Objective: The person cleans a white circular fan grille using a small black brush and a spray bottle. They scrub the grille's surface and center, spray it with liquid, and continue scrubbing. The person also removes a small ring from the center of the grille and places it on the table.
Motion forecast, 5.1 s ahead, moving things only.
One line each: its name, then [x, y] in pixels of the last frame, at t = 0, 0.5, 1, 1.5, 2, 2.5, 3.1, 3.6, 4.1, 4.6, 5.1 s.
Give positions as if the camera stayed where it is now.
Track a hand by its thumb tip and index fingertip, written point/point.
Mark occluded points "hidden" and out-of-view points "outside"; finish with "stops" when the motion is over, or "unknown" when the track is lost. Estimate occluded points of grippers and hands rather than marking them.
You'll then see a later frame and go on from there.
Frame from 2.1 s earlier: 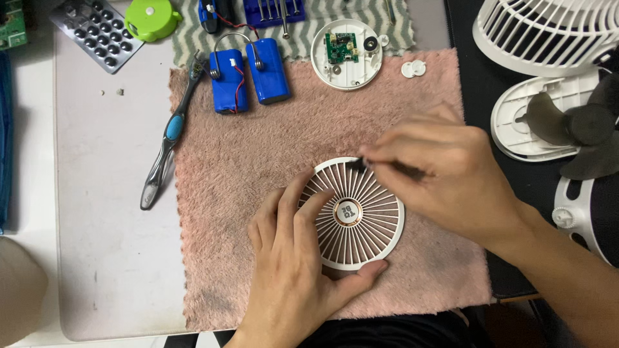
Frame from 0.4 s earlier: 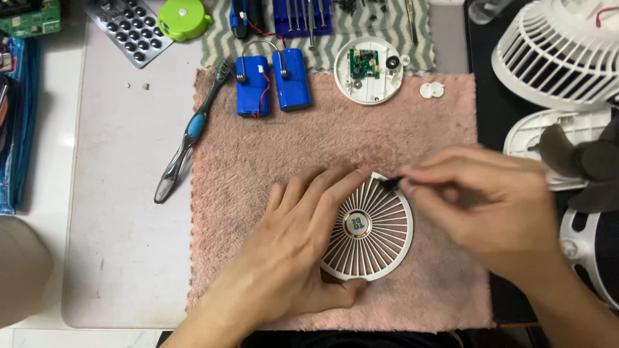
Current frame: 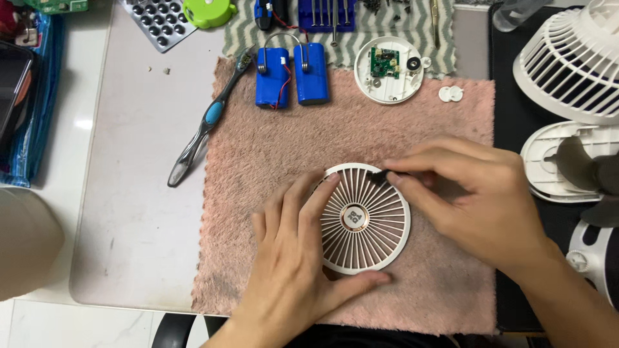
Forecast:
small black brush: [393, 176] [386, 184] [386, 179] [391, 170] [384, 179] [401, 170] [389, 206] [403, 173] [376, 175] [381, 186] [375, 189]
left hand: [391, 283]/[332, 180] [354, 280]/[337, 221] [356, 283]/[341, 223] [379, 284]/[337, 219] [382, 283]/[339, 218] [380, 283]/[340, 219] [384, 286]/[340, 217] [373, 279]/[338, 204] [354, 281]/[333, 212] stops
right hand: [390, 179]/[384, 164] [375, 188]/[367, 181] [376, 179]/[370, 165] [385, 169]/[376, 156] [377, 178]/[373, 168] [394, 171]/[389, 155] [378, 206]/[371, 193] [407, 173]/[404, 160] [369, 168]/[364, 160] [375, 185]/[365, 179] [367, 187]/[352, 178]

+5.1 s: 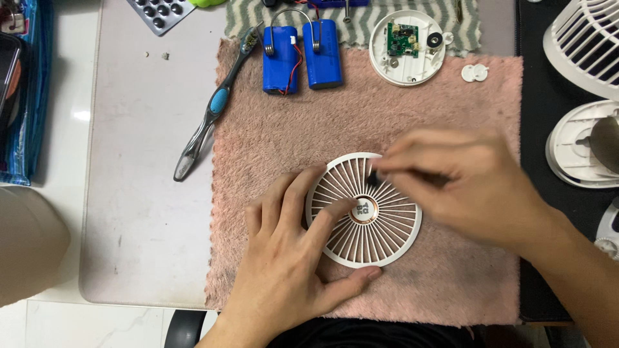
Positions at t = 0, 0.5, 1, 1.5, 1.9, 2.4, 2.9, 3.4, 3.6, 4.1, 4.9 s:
white circular fan grille: [364, 210] [365, 210] [364, 209] [364, 209] [376, 218] [379, 216] [378, 216] [378, 216] [383, 214] [392, 220] [400, 221]
small black brush: [397, 178] [391, 178] [403, 187] [417, 172] [432, 168] [418, 191] [417, 184] [427, 185] [424, 193] [439, 189] [436, 216]
left hand: [376, 275]/[352, 204] [377, 275]/[352, 206] [376, 275]/[350, 204] [381, 277]/[350, 204] [418, 271]/[343, 206] [381, 283]/[350, 188] [380, 283]/[347, 188] [382, 282]/[347, 190] [391, 277]/[347, 188] [418, 275]/[351, 212] [436, 275]/[352, 209]
right hand: [387, 176]/[371, 167] [378, 179]/[362, 169] [393, 185]/[379, 177] [413, 169]/[403, 158] [426, 171]/[428, 147] [404, 199]/[401, 182] [411, 187]/[409, 184] [419, 184]/[422, 184] [410, 193]/[412, 189] [436, 188]/[434, 183] [430, 213]/[436, 213]

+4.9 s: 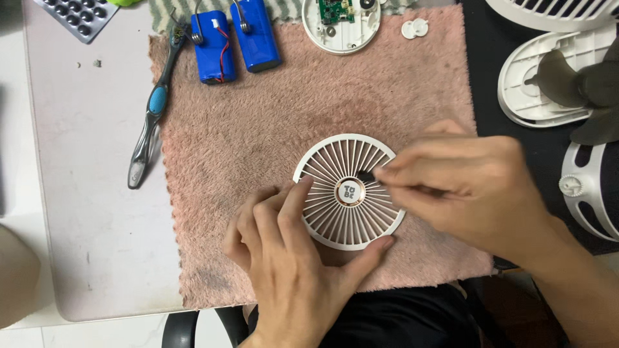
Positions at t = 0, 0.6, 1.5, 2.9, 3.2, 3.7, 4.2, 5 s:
white circular fan grille: [350, 191] [352, 191] [360, 191] [327, 194] [324, 198] [317, 196] [317, 197] [322, 195]
small black brush: [383, 180] [412, 168] [389, 140] [404, 162] [388, 191] [358, 193] [355, 186] [386, 178]
left hand: [394, 239]/[300, 187] [382, 264]/[338, 153] [404, 243]/[316, 169] [348, 279]/[300, 145] [346, 263]/[295, 143] [327, 266]/[290, 134] [319, 268]/[294, 124] [365, 253]/[283, 133]
right hand: [378, 178]/[381, 177] [398, 162]/[405, 161] [389, 139]/[387, 138] [405, 167]/[398, 144] [380, 202]/[369, 188] [363, 208]/[351, 191] [362, 194]/[348, 182] [385, 182]/[382, 172]

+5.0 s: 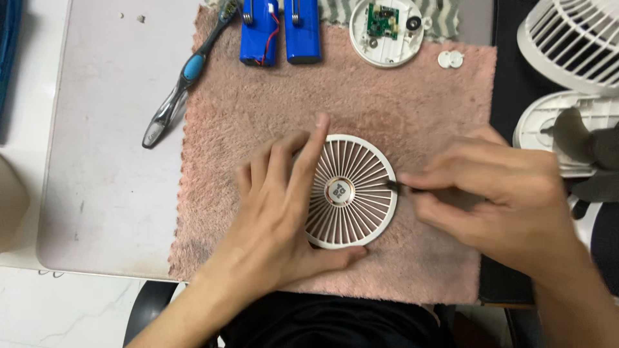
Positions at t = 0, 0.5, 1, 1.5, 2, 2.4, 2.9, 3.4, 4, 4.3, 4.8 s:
white circular fan grille: [339, 191] [330, 190] [330, 189] [326, 179] [330, 177] [331, 175] [327, 172] [325, 174] [329, 171] [324, 175] [319, 174]
small black brush: [406, 189] [397, 200] [379, 203] [371, 208] [363, 194] [383, 212] [368, 212] [370, 217] [366, 187] [355, 185] [363, 191]
left hand: [366, 258]/[319, 123] [312, 257]/[322, 119] [350, 253]/[310, 121] [304, 253]/[323, 92] [361, 253]/[312, 102] [345, 247]/[309, 95] [319, 246]/[305, 92] [348, 260]/[313, 93] [355, 239]/[305, 90] [345, 241]/[296, 84] [330, 243]/[283, 79]
right hand: [404, 192]/[404, 182] [387, 194]/[389, 199] [370, 198]/[370, 204] [366, 202]/[359, 199] [367, 194]/[364, 195] [386, 209]/[387, 218] [363, 217]/[372, 221] [366, 220]/[377, 222] [369, 189]/[361, 181] [363, 186]/[355, 179] [367, 193]/[361, 186]

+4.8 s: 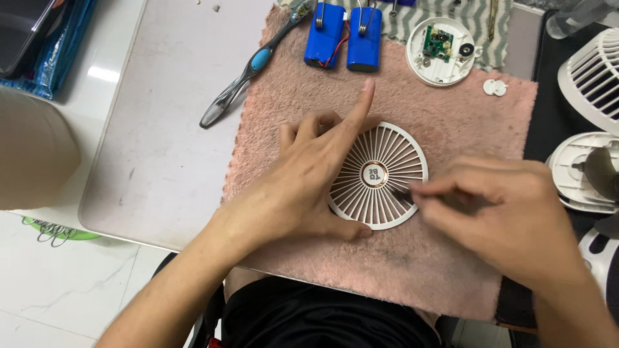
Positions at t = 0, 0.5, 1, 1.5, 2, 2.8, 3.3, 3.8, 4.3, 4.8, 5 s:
white circular fan grille: [374, 175] [376, 177] [377, 174] [377, 173] [382, 169] [386, 170] [386, 170] [390, 175] [393, 176] stops
small black brush: [412, 196] [412, 214] [413, 177] [406, 205] [402, 196] [401, 207] [406, 204] [404, 211] [420, 217] [426, 205] [419, 194]
left hand: [367, 243]/[364, 83] [354, 238]/[392, 87] [379, 261]/[393, 87] [386, 242]/[377, 101] [367, 240]/[381, 89] [391, 246]/[392, 101] [369, 239]/[389, 93] [349, 230]/[420, 101] [405, 240]/[412, 108] [371, 244]/[414, 104] [373, 243]/[420, 105]
right hand: [415, 199]/[411, 191] [414, 218]/[410, 216] [418, 191]/[415, 171] [406, 218]/[414, 215] [403, 210]/[404, 210] [400, 219]/[411, 223] [397, 215]/[411, 220] [401, 223]/[408, 228] [408, 228]/[422, 230] [415, 214]/[410, 206] [415, 205]/[415, 193]

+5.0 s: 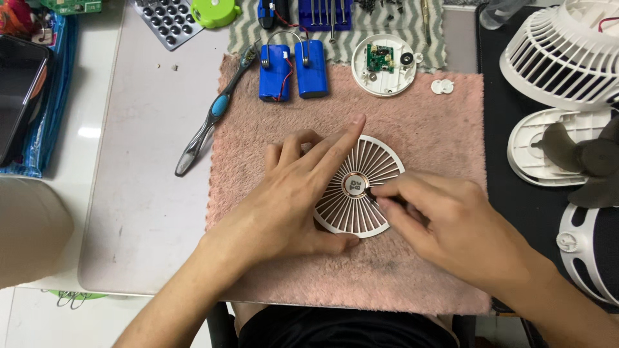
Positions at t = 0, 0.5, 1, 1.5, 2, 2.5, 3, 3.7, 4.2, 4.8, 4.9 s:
white circular fan grille: [355, 186] [357, 185] [353, 184] [352, 184] [350, 184] [351, 182] [350, 181] [346, 199] [339, 201] [331, 198] [331, 198]
small black brush: [381, 198] [389, 189] [397, 205] [393, 214] [402, 203] [405, 195] [428, 146] [447, 149] [399, 180] [380, 180] [378, 172]
left hand: [351, 252]/[358, 119] [390, 239]/[355, 118] [341, 247]/[369, 117] [327, 244]/[373, 121] [359, 255]/[379, 108] [332, 255]/[384, 121] [347, 251]/[375, 114] [334, 270]/[389, 175] [374, 263]/[363, 215] [358, 252]/[357, 215] [357, 253]/[356, 216]
right hand: [379, 209]/[377, 198] [387, 202]/[377, 186] [388, 216]/[375, 203] [388, 222]/[376, 215] [398, 216]/[384, 206] [390, 211]/[391, 201] [426, 153]/[419, 144] [454, 159]/[447, 147] [401, 186]/[394, 176] [386, 180]/[379, 174] [384, 170]/[375, 168]

